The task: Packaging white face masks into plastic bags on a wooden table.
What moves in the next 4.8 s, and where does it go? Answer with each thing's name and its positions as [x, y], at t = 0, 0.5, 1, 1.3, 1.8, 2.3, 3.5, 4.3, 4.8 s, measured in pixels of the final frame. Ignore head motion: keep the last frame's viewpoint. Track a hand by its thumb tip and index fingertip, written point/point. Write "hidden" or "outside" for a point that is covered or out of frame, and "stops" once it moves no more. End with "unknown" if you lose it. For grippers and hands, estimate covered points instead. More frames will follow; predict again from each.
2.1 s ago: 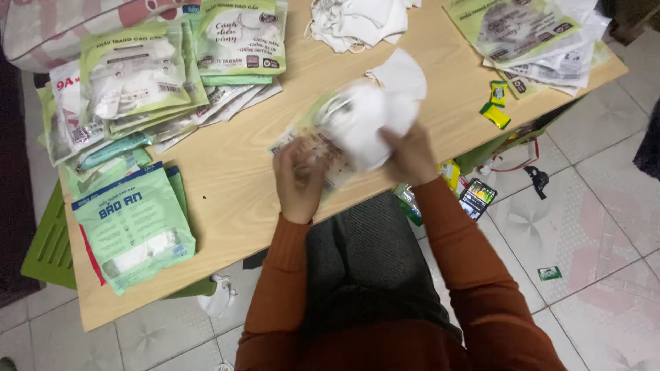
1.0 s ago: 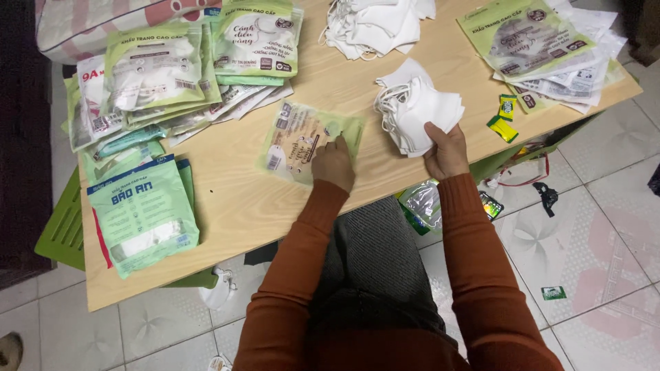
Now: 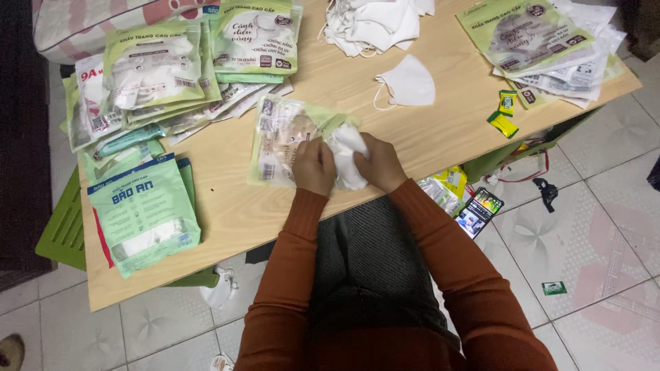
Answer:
green and clear plastic mask bag: [302, 142] [314, 146] [345, 189] [338, 196] [300, 199] [141, 209] [126, 218] stops
stack of white face masks: [335, 149] [321, 151] [340, 196] [334, 208] [300, 208] [149, 215] [122, 226] stops
single white face mask: [408, 81] [408, 81] [408, 81] [408, 81] [408, 81] [408, 81] [357, 116] [334, 92] [332, 98]
loose pile of white face masks: [383, 23] [383, 23] [383, 23] [383, 23] [383, 23] [383, 23] [383, 23] [391, 36] [400, 74]
left hand: [323, 143]/[324, 144] [343, 157]/[341, 149] [336, 176]/[303, 136] [321, 195]/[312, 180] [271, 203]/[258, 201] [114, 217]/[84, 228] [348, 110]/[347, 102] [325, 95]/[323, 89] [322, 101]/[320, 92]
right hand: [357, 154]/[354, 134] [337, 167]/[335, 157] [351, 160]/[353, 141] [363, 157]/[368, 134] [370, 158]/[369, 151] [364, 172]/[362, 164] [366, 85]/[367, 77] [389, 42]/[409, 23] [395, 75]/[413, 47]

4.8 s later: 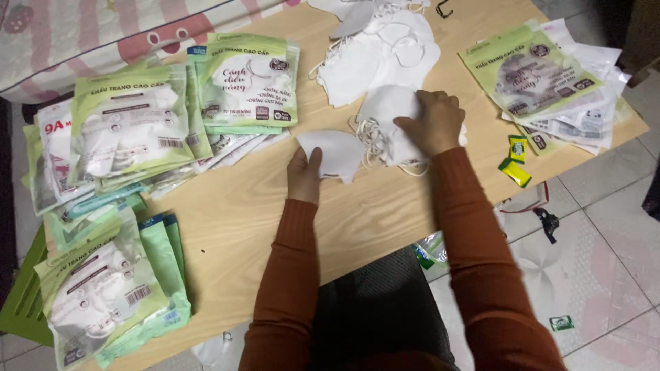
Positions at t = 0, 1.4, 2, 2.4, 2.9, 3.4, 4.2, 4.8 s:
stack of white face masks: hidden [339, 170] [332, 168] [344, 182] [343, 177] [349, 182] stops
loose pile of white face masks: [404, 124] [420, 127] stops
left hand: [319, 150]/[317, 139] [324, 171]/[324, 155] [313, 159]/[315, 153] [335, 172]/[333, 167] [330, 171]/[332, 159] [338, 170]/[337, 162] [324, 156]/[333, 157] [313, 154]/[334, 155]
right hand: [398, 124]/[417, 95] [416, 142]/[441, 125] [427, 150]/[435, 147] [392, 162]/[401, 154] [437, 128]/[443, 127] [382, 166]/[386, 155] [431, 145]/[440, 142] [379, 168]/[384, 164]

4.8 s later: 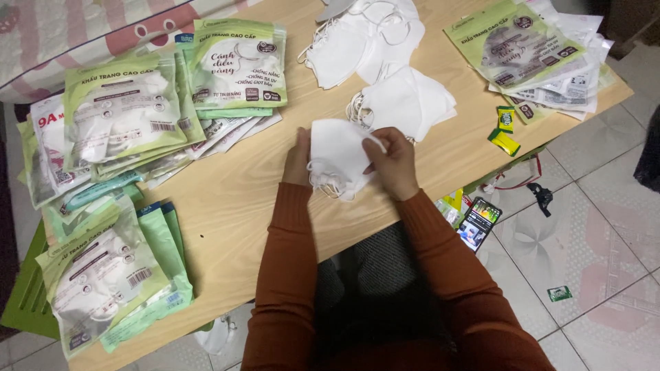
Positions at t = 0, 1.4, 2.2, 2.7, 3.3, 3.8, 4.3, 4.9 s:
left hand: [301, 127]/[323, 130] [329, 140]/[332, 131] [331, 140]/[328, 134] [330, 143]/[331, 131] [322, 141]/[326, 133] [329, 144]/[324, 132] [327, 147]/[322, 126] [319, 137]/[322, 137]
right hand: [367, 141]/[372, 137] [425, 111]/[435, 99] [391, 123]/[396, 115] [406, 120]/[421, 106] [414, 113]/[419, 110] [400, 116]/[421, 102] [402, 122]/[416, 107] [365, 147]/[368, 137]

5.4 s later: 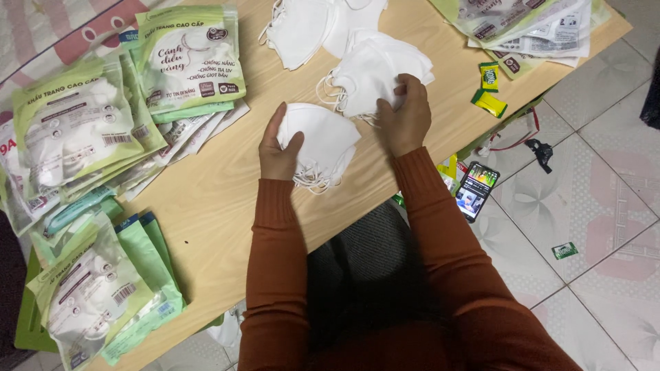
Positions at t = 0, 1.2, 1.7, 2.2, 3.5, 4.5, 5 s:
stack of white face masks: [320, 142] [320, 143] [321, 143] [322, 145] [320, 149] [322, 142] [330, 164]
left hand: [300, 133]/[280, 104] [302, 133]/[275, 102] [305, 135]/[303, 121] [307, 136]/[305, 123] [301, 131]/[286, 106] [275, 129]/[299, 123] [286, 118]/[308, 150]
right hand: [382, 103]/[400, 79] [385, 99]/[393, 84] [386, 95]/[397, 80] [382, 98]/[396, 77] [352, 142]/[332, 122] [340, 150]/[344, 121] [338, 188]/[336, 129]

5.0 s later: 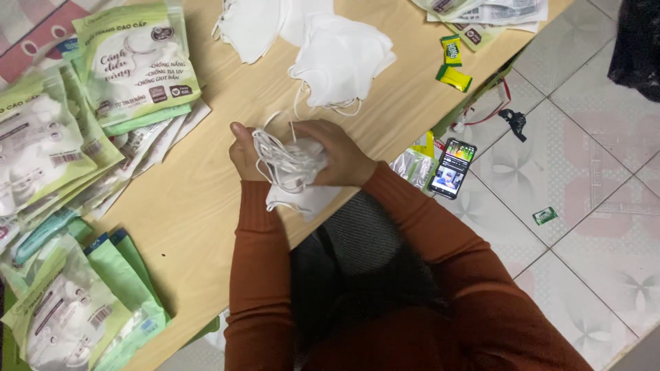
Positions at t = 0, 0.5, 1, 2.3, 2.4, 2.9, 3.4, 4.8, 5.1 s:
stack of white face masks: [290, 163] [290, 156] [284, 135] [278, 126] stops
left hand: [237, 121]/[266, 150] [232, 123]/[262, 150] [231, 134]/[259, 127] [260, 120]/[263, 107] [262, 118]/[267, 107] [259, 118]/[272, 108] [260, 121]/[275, 111] [263, 119]/[277, 110] [260, 113]/[280, 104]
right hand: [300, 186]/[291, 126] [300, 175]/[298, 119] [285, 171]/[300, 99] [309, 135]/[306, 118] [308, 136]/[307, 120] [310, 136]/[309, 119] [318, 127]/[312, 119] [313, 133]/[312, 116] [313, 132]/[317, 106]

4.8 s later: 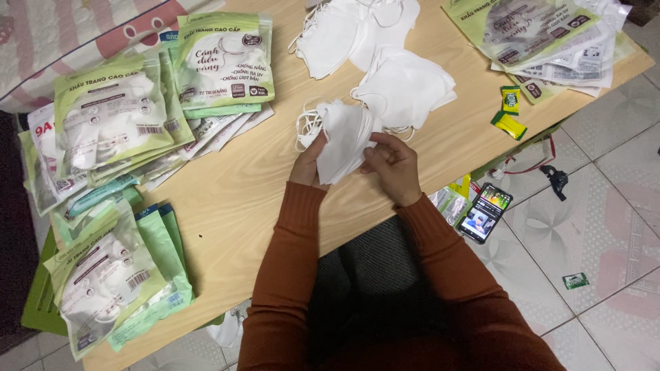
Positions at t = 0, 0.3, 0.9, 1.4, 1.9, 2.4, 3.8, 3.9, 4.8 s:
left hand: [328, 129]/[340, 123] [330, 122]/[347, 118] [322, 126]/[339, 127] [326, 129]/[339, 130] [328, 132]/[340, 133] [328, 129]/[340, 130] [334, 130]/[339, 129] [335, 130]/[338, 129] [338, 151]/[319, 125]
right hand: [367, 150]/[369, 135] [368, 150]/[377, 126] [363, 152]/[367, 135] [370, 144]/[370, 131] [374, 144]/[389, 113] [378, 141]/[376, 131] [379, 141]/[376, 128] [377, 142]/[379, 126] [369, 143]/[377, 124]

